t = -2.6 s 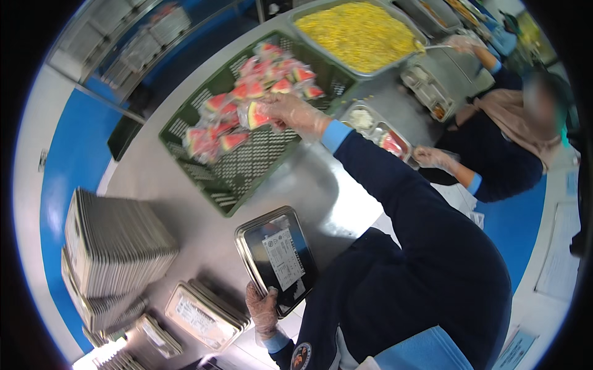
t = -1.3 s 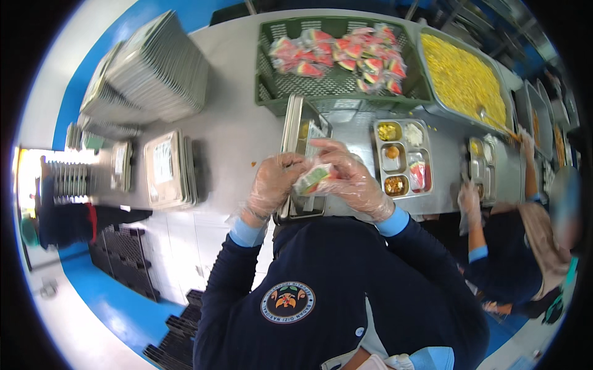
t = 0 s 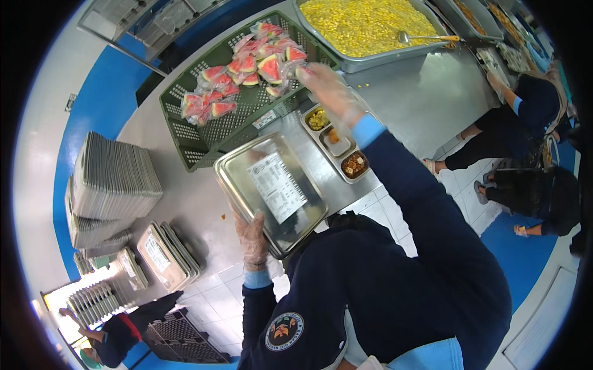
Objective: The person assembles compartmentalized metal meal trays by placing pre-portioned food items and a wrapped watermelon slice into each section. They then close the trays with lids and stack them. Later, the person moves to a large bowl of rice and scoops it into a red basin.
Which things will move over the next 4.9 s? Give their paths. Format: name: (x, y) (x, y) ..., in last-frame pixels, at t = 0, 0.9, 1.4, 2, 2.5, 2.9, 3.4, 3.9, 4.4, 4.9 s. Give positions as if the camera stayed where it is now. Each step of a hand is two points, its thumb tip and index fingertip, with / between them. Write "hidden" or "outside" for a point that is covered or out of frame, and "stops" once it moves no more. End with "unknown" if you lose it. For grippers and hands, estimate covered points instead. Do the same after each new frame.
metal lid with white label: (271, 191) (361, 147) (320, 178) (145, 293) (145, 285) (146, 281) (116, 296) (108, 290) (113, 286) (114, 286)
filled compartment meal tray: (339, 140) (323, 154) hidden hidden hidden hidden hidden hidden hidden hidden
short stack of lidded meal trays: (167, 256) (167, 256) (167, 256) (167, 256) (182, 262) (182, 263) (143, 284) (128, 281) stops
left hand: (261, 213)/(232, 193) (316, 166)/(305, 156) (316, 188)/(304, 173) (179, 277)/(168, 264) (162, 272)/(162, 261) (156, 266)/(165, 253) (130, 285)/(135, 273) (117, 276)/(124, 267) (128, 281)/(132, 271) (134, 285)/(139, 279)
right hand: (301, 81)/(311, 67) (393, 138)/(387, 137) (368, 163)/(368, 158) (193, 238)/(195, 229) (182, 234)/(188, 225) (181, 229)/(188, 229) (146, 258)/(151, 253) (128, 259)/(135, 255) (145, 263)/(149, 262) (135, 262)/(142, 260)

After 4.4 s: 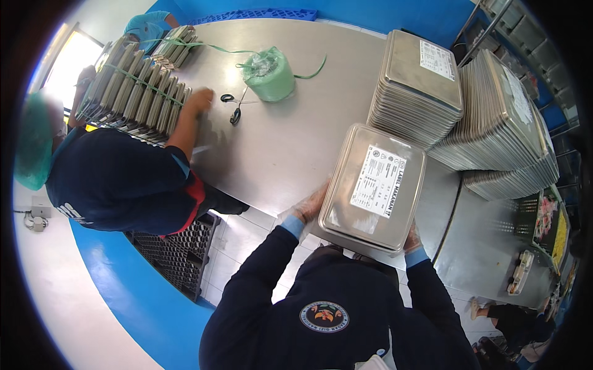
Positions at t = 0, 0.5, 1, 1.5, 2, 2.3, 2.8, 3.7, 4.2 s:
wrapped watermelon slice: (535, 221) (535, 221) (535, 221) (535, 221) (535, 221) (535, 221) (533, 220) (548, 261) (529, 269)
metal lid with white label: (373, 188) (357, 180) (356, 174) stops
short stack of lidded meal trays: (369, 203) (347, 192) (367, 184) stops
left hand: (337, 184)/(339, 173) (303, 184)/(311, 183) (312, 236)/(314, 233) (489, 320)/(491, 308) (510, 275)/(504, 273) (507, 269)/(500, 265) (495, 263)/(485, 259) (551, 263)/(554, 246) (533, 271)/(534, 261)
right hand: (407, 207)/(393, 204) (388, 185)/(372, 183) (408, 268)/(404, 260) (444, 329)/(436, 325) (484, 312)/(476, 310) (538, 290)/(535, 285) (536, 209)/(537, 208) (555, 258)/(553, 248) (532, 274)/(528, 271)

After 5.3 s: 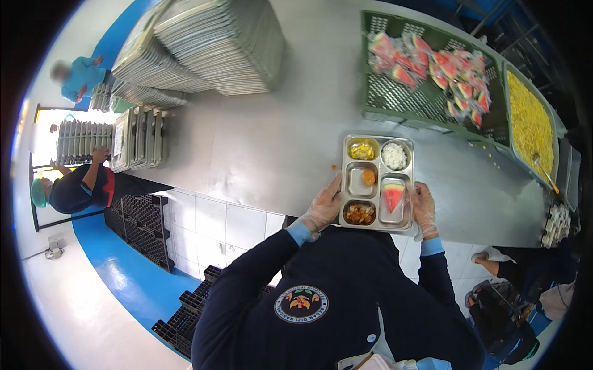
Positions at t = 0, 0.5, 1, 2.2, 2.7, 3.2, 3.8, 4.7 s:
filled compartment meal tray: (377, 182) (278, 159) (243, 157) (243, 157) (266, 165) (257, 175) (172, 167) (109, 168)
metal lid with white label: hidden outside outside (315, 106) (266, 156) (255, 167) (169, 162) (105, 166)
left hand: (340, 195)/(340, 174) (250, 172)/(254, 157) (178, 6)/outside (218, 133)/(224, 119) (254, 166)/(249, 153) (247, 184)/(246, 173) (189, 180)/(191, 170) (163, 149)/(156, 139)
right hand: (410, 189)/(414, 185) (313, 171)/(323, 171) outside (347, 124)/(351, 116) (301, 162)/(311, 161) (306, 166)/(315, 162) (223, 155)/(231, 135) (226, 162)/(238, 153)

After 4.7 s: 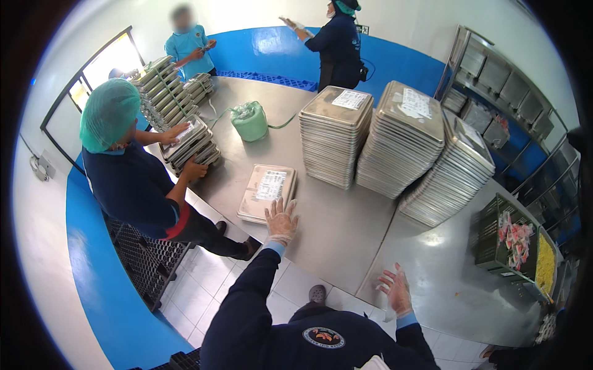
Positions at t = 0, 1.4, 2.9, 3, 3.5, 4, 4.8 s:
filled compartment meal tray: (270, 201) (323, 293) hidden hidden hidden hidden hidden
metal lid with white label: (268, 193) (321, 289) hidden hidden hidden hidden hidden
left hand: (295, 216)/(293, 200) (445, 354)/(453, 345) (444, 290)/(448, 281) (446, 287)/(455, 278) (458, 317)/(457, 307) (511, 337)/(511, 324) (449, 321)/(449, 315)
right hand: (400, 271)/(395, 265) (442, 364)/(457, 344) outside outside outside (458, 367)/outside (498, 328)/(490, 329)

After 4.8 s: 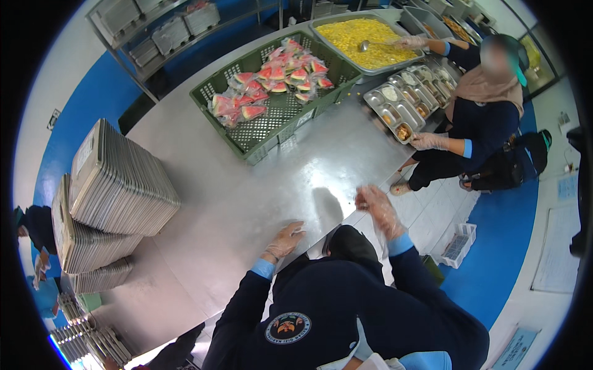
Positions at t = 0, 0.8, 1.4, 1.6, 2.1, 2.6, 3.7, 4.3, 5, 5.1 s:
wrapped watermelon slice: hidden hidden (301, 77) (307, 76) (300, 134) (307, 180) (364, 160) (299, 230) stops
filled compartment meal tray: (394, 113) (394, 113) (394, 113) (394, 113) (394, 113) (394, 113) (394, 113) (340, 157) (292, 201) (292, 201)
left hand: (303, 233)/(301, 222) (301, 247)/(293, 242) (297, 233)/(289, 229) (296, 222)/(288, 216) (306, 133)/(290, 124) (324, 146)/(304, 128) (320, 177)/(318, 177) (317, 189)/(305, 189) (273, 255)/(263, 253) (277, 256)/(267, 254)
right hand: (365, 186)/(357, 192) (293, 79)/(282, 84) (306, 73)/(302, 71) (308, 71)/(307, 68) (322, 88)/(310, 94) (328, 114)/(314, 117) (370, 139)/(373, 149) (356, 149)/(352, 143) (309, 95)/(294, 88) (311, 95)/(297, 88)

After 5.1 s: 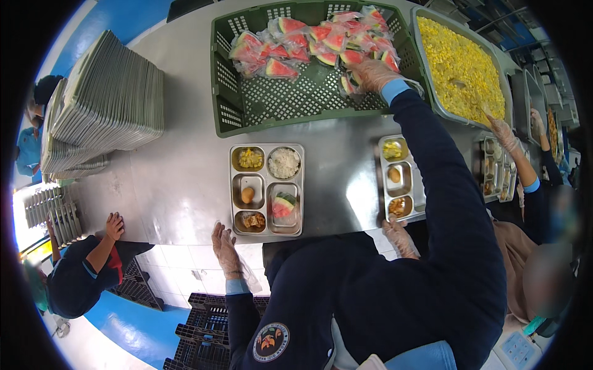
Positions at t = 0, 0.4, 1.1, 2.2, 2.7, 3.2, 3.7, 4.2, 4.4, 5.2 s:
filled compartment meal tray: (267, 190) (267, 190) (268, 189) (166, 208) (144, 215) (144, 215) (144, 215) hidden hidden hidden
wrapped watermelon slice: (353, 81) (376, 70) (255, 209) stops
filled compartment meal tray: (405, 178) (405, 178) (393, 174) (249, 190) (232, 193) stops
few nested metal lids with labels: hidden hidden hidden (104, 57) (106, 52) (89, 41) (222, 156) (192, 188) (190, 192) (176, 197)
left hand: (224, 231)/(218, 222) (220, 218)/(215, 207) (235, 206)/(227, 194) (162, 200)/(163, 182) (67, 98)/(67, 86) (52, 116)/(53, 105) (161, 193)/(158, 180) (160, 211)/(158, 198) (163, 216)/(155, 200) (146, 226)/(146, 215)
right hand: (363, 87)/(353, 68) (384, 78)/(388, 74) (427, 170)/(431, 168) (274, 162)/(287, 160) (83, 71)/(97, 67) (73, 53)/(80, 49) (212, 179)/(217, 166) (195, 199)/(209, 183) (193, 204)/(202, 186) (185, 201)/(197, 194)

